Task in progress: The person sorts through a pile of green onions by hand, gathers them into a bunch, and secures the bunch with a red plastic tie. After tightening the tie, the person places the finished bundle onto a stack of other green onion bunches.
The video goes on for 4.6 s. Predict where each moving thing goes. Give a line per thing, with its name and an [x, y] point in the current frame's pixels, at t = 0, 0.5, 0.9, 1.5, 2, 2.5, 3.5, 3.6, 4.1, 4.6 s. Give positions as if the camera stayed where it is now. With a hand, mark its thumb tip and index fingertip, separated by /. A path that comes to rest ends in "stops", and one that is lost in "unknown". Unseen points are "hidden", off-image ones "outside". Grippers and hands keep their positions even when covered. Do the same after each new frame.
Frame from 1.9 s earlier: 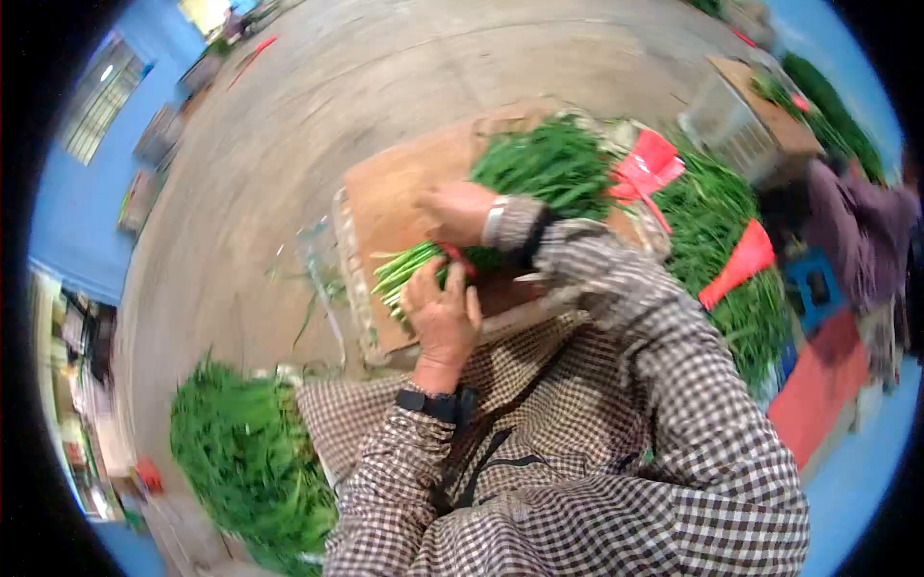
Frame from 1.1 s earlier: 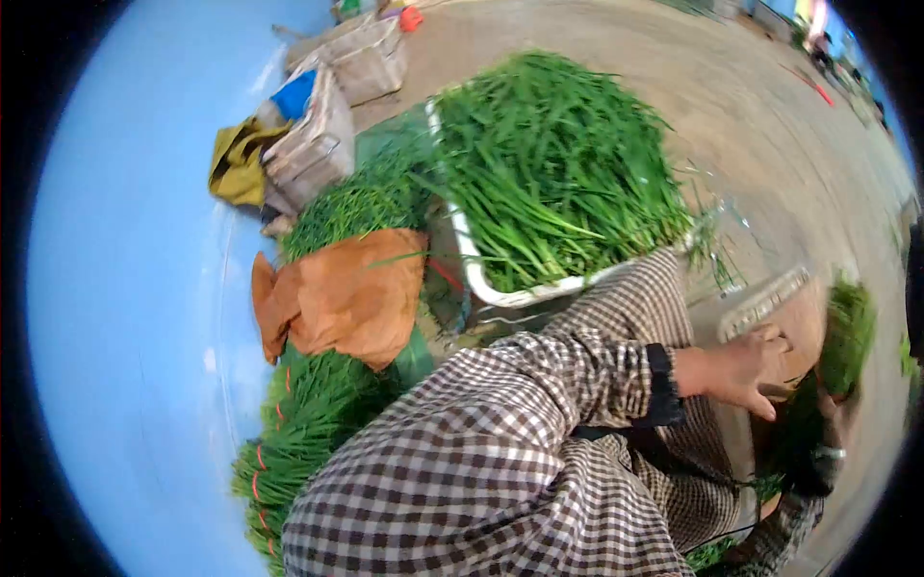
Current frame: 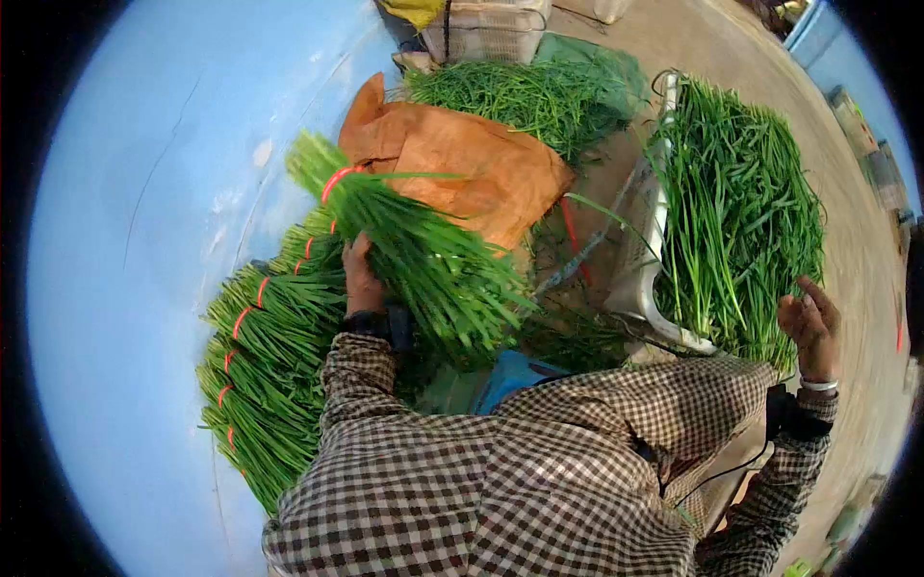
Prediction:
tied green onion bundle: [411, 252] [386, 254] [374, 240] [387, 208] stops
red plastic tie: hidden hidden hidden hidden hidden hidden [731, 544] [739, 530] [723, 520] [728, 510]
left hand: [364, 227]/[380, 214] [344, 237]/[356, 226] [327, 210]/[345, 203] [460, 214]/[457, 215] [733, 403]/[744, 393] [701, 568]/[707, 565] [713, 541]/[700, 542] [712, 530]/[702, 531] [704, 522]/[691, 523] [714, 516]/[704, 521]
right hand: [808, 295]/[801, 275] [811, 339]/[804, 325] [812, 352]/[804, 338] [806, 415]/[803, 402] outside outside [673, 573]/[684, 570] [671, 558]/[681, 555] [763, 535]/[755, 528] [763, 507]/[765, 505]

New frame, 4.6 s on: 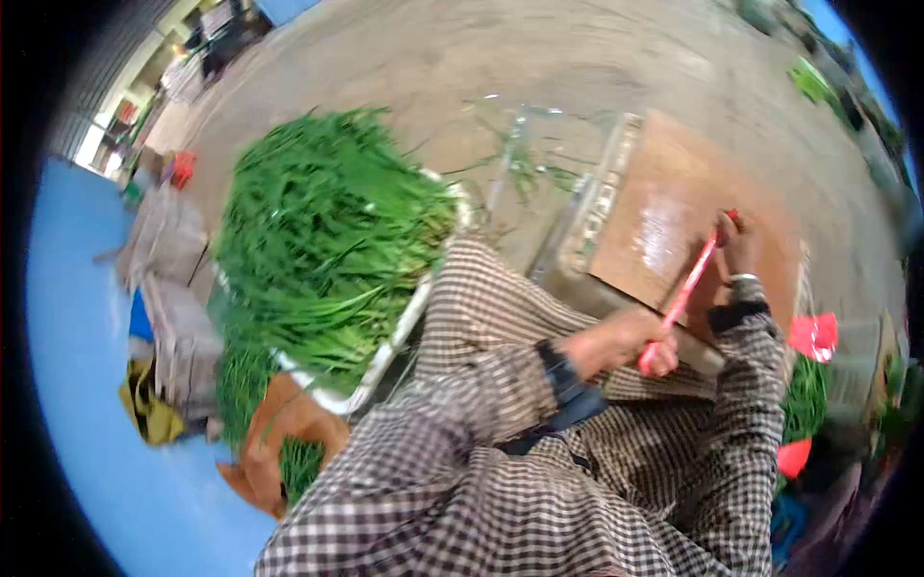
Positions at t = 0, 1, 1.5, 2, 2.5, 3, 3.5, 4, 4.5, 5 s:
red plastic tie: [687, 288] [678, 235] stops
loose bunch of green onions: hidden [322, 338] [290, 338] [282, 322] [273, 312] [277, 306] [286, 312] [309, 316] [319, 316] [343, 300]
left hand: [671, 329]/[672, 344] [331, 373]/[341, 371] [315, 347]/[342, 360] [305, 338]/[330, 335] [315, 356]/[330, 349] [341, 320]/[360, 314] [333, 322]/[362, 312] [328, 318]/[366, 309] [335, 315]/[364, 313] [344, 312]/[370, 308]
right hand: [720, 218]/[720, 211] [753, 238]/[751, 215] [333, 330]/[334, 294] [355, 333]/[350, 301] [335, 315]/[331, 271] [340, 305]/[350, 286] [367, 306]/[365, 284] [387, 316]/[391, 296] [400, 326]/[405, 308] [415, 316]/[427, 293]

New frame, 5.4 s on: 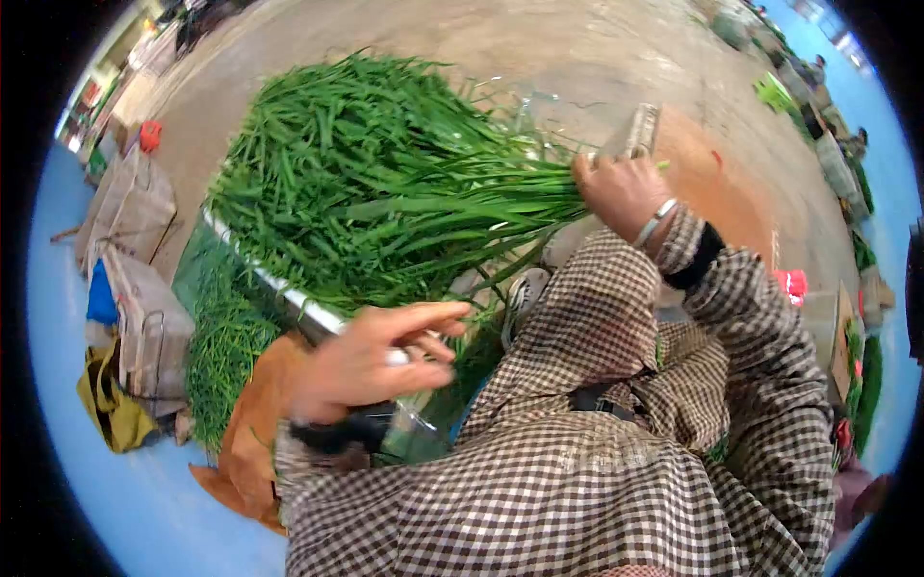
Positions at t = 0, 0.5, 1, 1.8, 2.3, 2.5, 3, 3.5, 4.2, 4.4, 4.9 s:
loose bunch of green onions: [484, 205] [652, 291] [682, 356] [706, 349] [697, 338] [701, 340] [708, 348] [702, 341] [716, 343] [719, 342] [694, 334]
left hand: [448, 361]/[454, 293] [698, 191]/[715, 256] [653, 397]/[657, 387] [663, 382]/[666, 369] [676, 371]/[666, 363] [679, 368]/[670, 366] [675, 383]/[686, 350] [675, 377]/[686, 322] [712, 349]/[695, 328] [682, 367]/[695, 315] [660, 362]/[686, 315]
right hand: [594, 183]/[589, 168] [733, 250]/[735, 224] [726, 335]/[734, 308] [778, 329]/[768, 330] [734, 337]/[738, 331] [750, 339]/[750, 330] [758, 331]/[748, 341] [773, 365]/[768, 369] [650, 384]/[655, 377] [679, 387]/[685, 372] [744, 347]/[747, 338]

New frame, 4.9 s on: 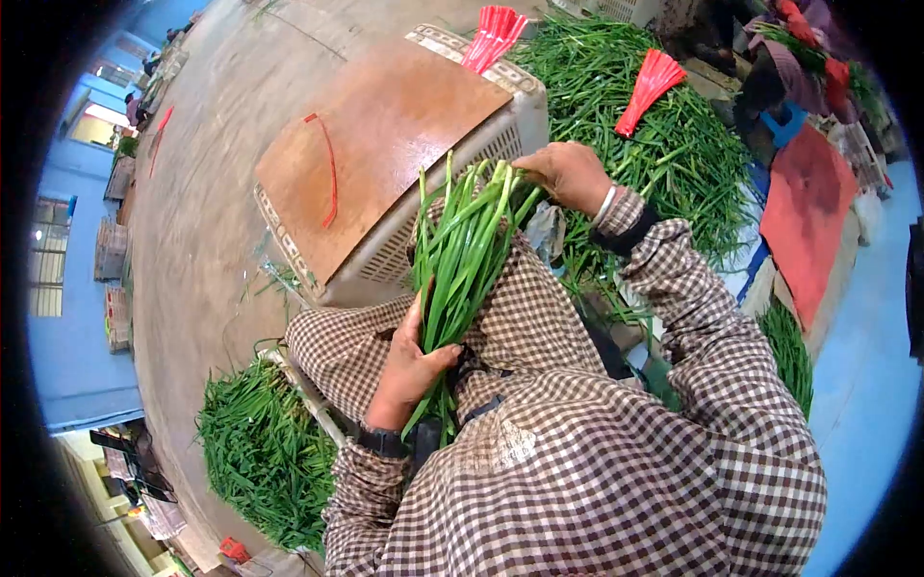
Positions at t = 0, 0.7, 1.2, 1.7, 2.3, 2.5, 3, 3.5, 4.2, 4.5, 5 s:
loose bunch of green onions: [458, 274] [459, 278] [471, 271] [467, 275] [479, 266] [477, 270] [459, 265] [463, 266] [469, 270] [468, 281] [472, 281]
left hand: [459, 347]/[431, 278] [455, 346]/[427, 271] [445, 340]/[436, 273] [430, 336]/[430, 275] [428, 339]/[438, 278] [422, 341]/[433, 280] [402, 334]/[411, 277] [408, 330]/[422, 279] [417, 326]/[428, 283] [417, 326]/[436, 286] [420, 326]/[436, 288]
right hand: [526, 175]/[517, 164] [517, 172]/[512, 171] [527, 163]/[521, 133] [520, 207]/[522, 197] [585, 146]/[598, 132] [526, 200]/[523, 176] [544, 189]/[529, 155] [590, 157]/[591, 144] [580, 127]/[589, 111] [497, 203]/[499, 195] [624, 134]/[622, 135]

